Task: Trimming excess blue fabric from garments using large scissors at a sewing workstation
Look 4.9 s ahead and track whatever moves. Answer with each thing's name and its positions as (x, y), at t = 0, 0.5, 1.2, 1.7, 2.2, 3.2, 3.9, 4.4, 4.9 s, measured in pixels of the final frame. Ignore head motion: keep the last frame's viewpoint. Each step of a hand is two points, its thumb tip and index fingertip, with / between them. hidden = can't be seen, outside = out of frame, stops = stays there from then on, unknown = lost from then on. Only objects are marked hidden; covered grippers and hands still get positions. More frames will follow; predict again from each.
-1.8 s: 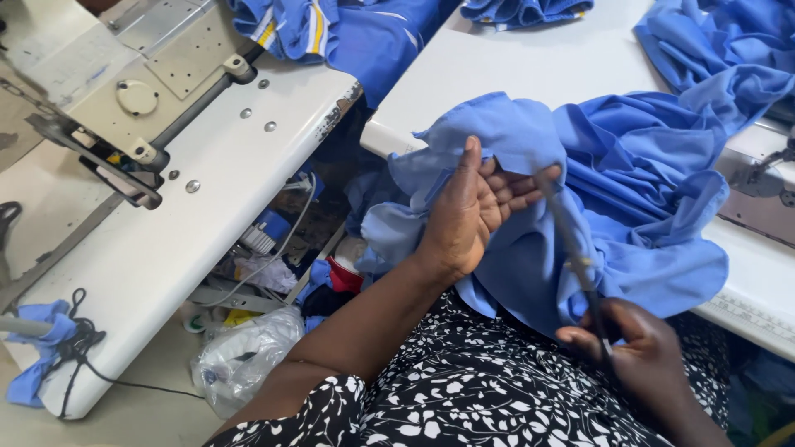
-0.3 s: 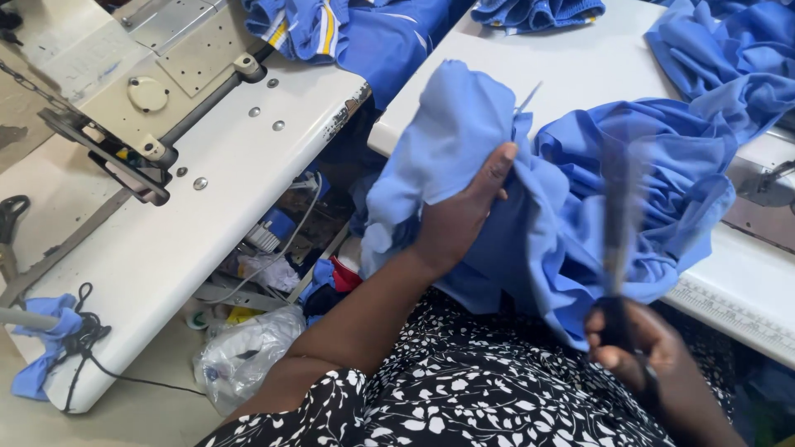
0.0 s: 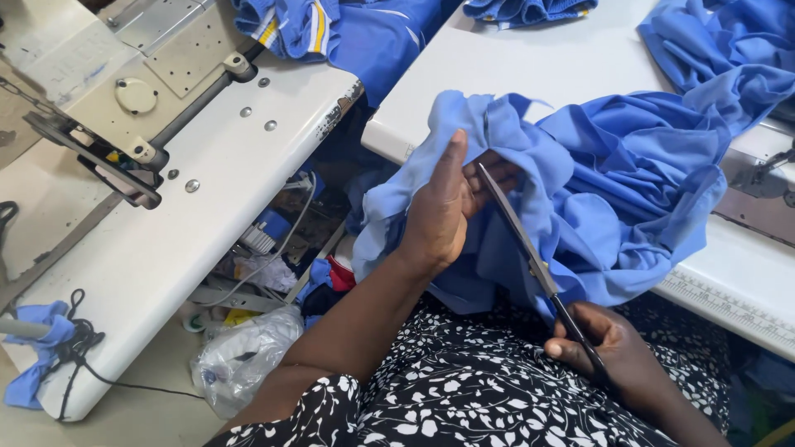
large black-handled scissors: (538, 267) (537, 262) (606, 199) (733, 214) (547, 274) (567, 264) (586, 208) (701, 194) (563, 264)
bunch of light blue fabric pieces: (559, 199) (557, 197) (562, 199) (571, 214) (555, 195) (553, 200) (553, 193) (581, 213) (567, 188)
left hand: (460, 135)/(491, 145) (456, 141)/(522, 151) (474, 154)/(536, 167) (511, 168)/(511, 186) (468, 143)/(512, 145) (460, 150)/(488, 149) (474, 152)/(525, 163) (532, 182)/(543, 195) (477, 148)/(516, 144)
right hand: (545, 344)/(560, 341) (535, 334)/(556, 335) (580, 273)/(596, 258) (651, 293)/(675, 282) (556, 360)/(565, 350) (554, 339)/(573, 327) (569, 277)/(585, 263) (632, 278)/(657, 256) (558, 342)/(572, 343)

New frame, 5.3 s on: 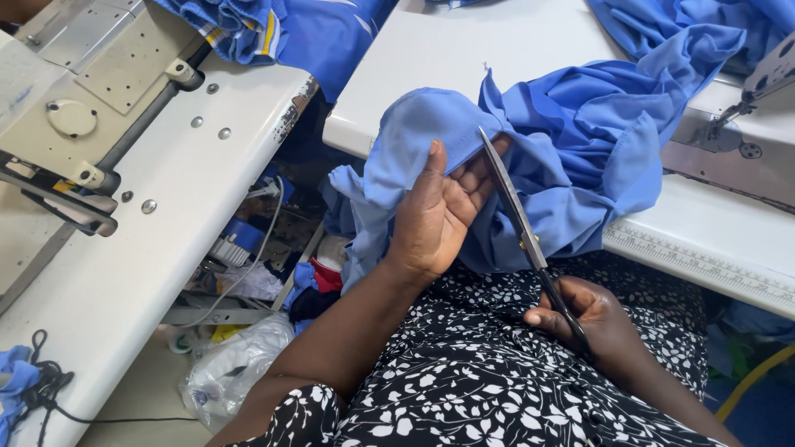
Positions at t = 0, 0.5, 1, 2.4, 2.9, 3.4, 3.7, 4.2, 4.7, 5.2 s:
large black-handled scissors: (528, 238) (586, 146) (602, 218) (527, 245) (571, 184) (607, 204) (517, 253) (498, 245) (497, 244) (577, 170)
bunch of light blue fabric pieces: (522, 168) (527, 173) (541, 215) (508, 177) (520, 183) (526, 207) (498, 161) (488, 163) (486, 162) (512, 167)
left hand: (434, 143)/(480, 127) (425, 146)/(466, 134) (511, 217)/(516, 248) (413, 153)/(473, 150) (451, 175)/(462, 188) (480, 198)/(490, 186) (414, 139)/(439, 141) (402, 150)/(449, 140) (400, 158)/(450, 134) (439, 177)/(469, 213)
right hand: (526, 314)/(544, 319) (573, 215)/(586, 195) (581, 282)/(600, 271) (529, 320)/(550, 312) (552, 256)/(562, 255) (571, 299)/(588, 263) (530, 340)/(540, 326) (511, 322)/(526, 319) (509, 320)/(531, 320) (556, 239)/(569, 208)

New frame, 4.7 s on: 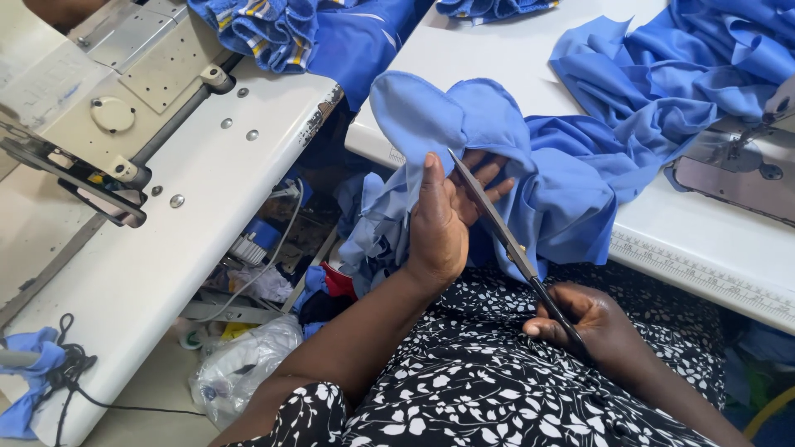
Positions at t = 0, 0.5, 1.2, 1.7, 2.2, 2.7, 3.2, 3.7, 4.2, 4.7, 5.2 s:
large black-handled scissors: (514, 251) (598, 180) (608, 188) (523, 263) (514, 257) (520, 254) (547, 178) (612, 192) (525, 256) (520, 250) (532, 249)
bunch of light blue fabric pieces: (509, 168) (534, 174) (533, 193) (508, 168) (505, 174) (506, 166) (510, 167) (530, 191) (515, 167) (513, 169) (510, 174)
left hand: (427, 160)/(474, 141) (462, 180)/(490, 217) (463, 173)/(480, 179) (385, 144)/(454, 116) (383, 167)/(473, 196) (383, 175)/(486, 153) (388, 174)/(487, 151) (455, 160)/(456, 196) (432, 150)/(463, 166) (432, 156)/(476, 159) (421, 162)/(469, 153)
right hand: (525, 326)/(546, 327) (575, 246)/(589, 216) (578, 274)/(584, 255) (538, 343)/(554, 337) (526, 335)/(548, 330) (533, 327)/(569, 327) (544, 251)/(553, 232) (581, 280)/(593, 254) (535, 330)/(550, 328) (529, 325)/(550, 325) (533, 318)/(554, 313)

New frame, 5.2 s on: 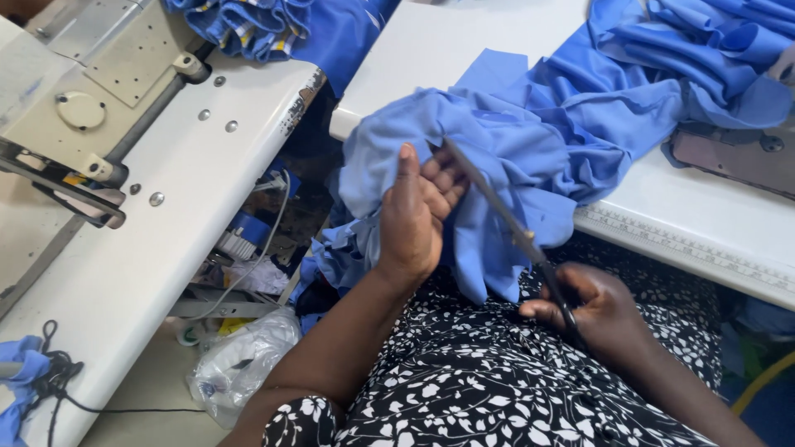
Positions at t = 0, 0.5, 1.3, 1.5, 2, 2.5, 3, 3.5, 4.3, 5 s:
large black-handled scissors: (523, 237) (547, 177) (514, 262) (510, 252) (507, 250) (541, 239) (526, 246) (526, 242) (594, 197) (543, 221)
bunch of light blue fabric pieces: (497, 161) (497, 181) (517, 172) (515, 175) (511, 180) (520, 195) (532, 159) (527, 163) (537, 174) (538, 195)
left hand: (402, 152)/(453, 140) (429, 169)/(438, 197) (397, 146)/(454, 123) (396, 153)/(463, 132) (397, 155)/(464, 138) (481, 167)/(480, 203) (441, 129)/(449, 167) (446, 137)/(493, 139) (440, 145)/(486, 145) (425, 162)/(424, 172)
right hand: (525, 309)/(546, 302) (527, 264)/(544, 248) (531, 344)/(540, 319) (525, 334)/(539, 324) (514, 327)/(552, 328) (537, 325)/(549, 309) (529, 327)/(545, 319) (528, 320)/(547, 318) (556, 262)/(567, 228) (557, 292)/(568, 261)

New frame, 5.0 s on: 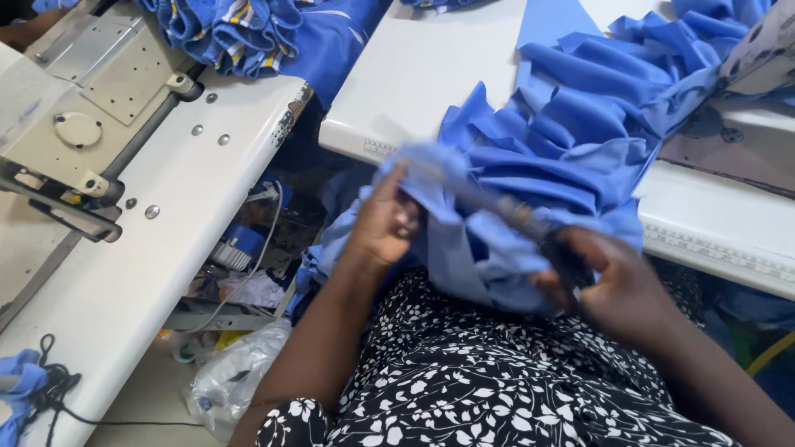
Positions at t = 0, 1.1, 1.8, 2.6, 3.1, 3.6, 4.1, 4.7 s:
large black-handled scissors: (522, 217) (495, 239) (500, 228) (495, 191) (567, 169) (504, 245) (495, 235) (527, 226)
bunch of light blue fabric pieces: (515, 192) (487, 179) (490, 185) (465, 180) (513, 209) (490, 161) (486, 163) (498, 195)
left hand: (408, 167)/(408, 176) (381, 140)/(424, 121) (369, 143)/(414, 117) (308, 123)/(359, 99) (469, 196)/(468, 213) (381, 132)/(427, 117) (404, 144)/(445, 135) (460, 190)/(445, 195)
right hand: (537, 283)/(547, 254) (504, 314)/(519, 308) (504, 304)/(519, 280) (485, 254)/(497, 234) (550, 258)/(564, 236) (521, 326)/(529, 311) (503, 308)/(523, 303) (518, 307)/(528, 290)

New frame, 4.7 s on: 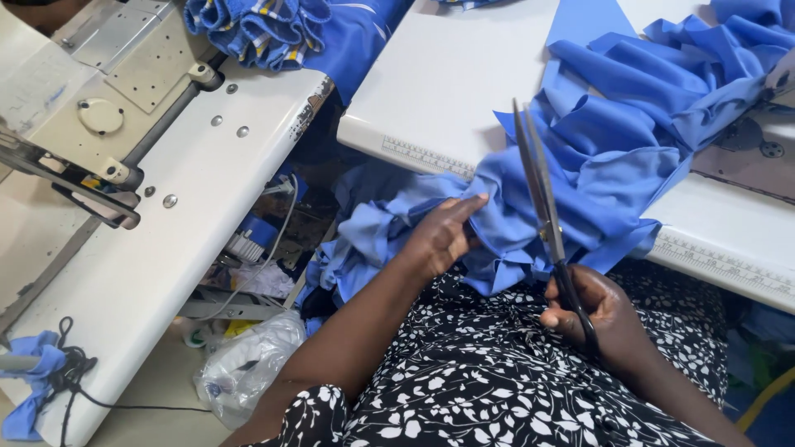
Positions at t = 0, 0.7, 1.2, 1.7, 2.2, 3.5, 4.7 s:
large black-handled scissors: (551, 232) (512, 248) (511, 240) (536, 234) (519, 246) (535, 237) (534, 239)
bunch of light blue fabric pieces: (522, 199) (512, 150) (516, 152) (502, 170) (508, 147) (521, 171) (442, 121)
left hand: (484, 192)/(466, 195) (419, 131)/(440, 169) (424, 142)/(479, 130) (463, 159)/(458, 157) (437, 134)/(451, 167) (456, 162)/(447, 178) (353, 126)/(367, 120)
right hand: (539, 315)/(549, 298) (522, 324)/(537, 318) (519, 315)/(539, 312) (528, 322)/(539, 306) (523, 332)/(531, 311) (527, 327)/(539, 310) (532, 319)/(542, 310)

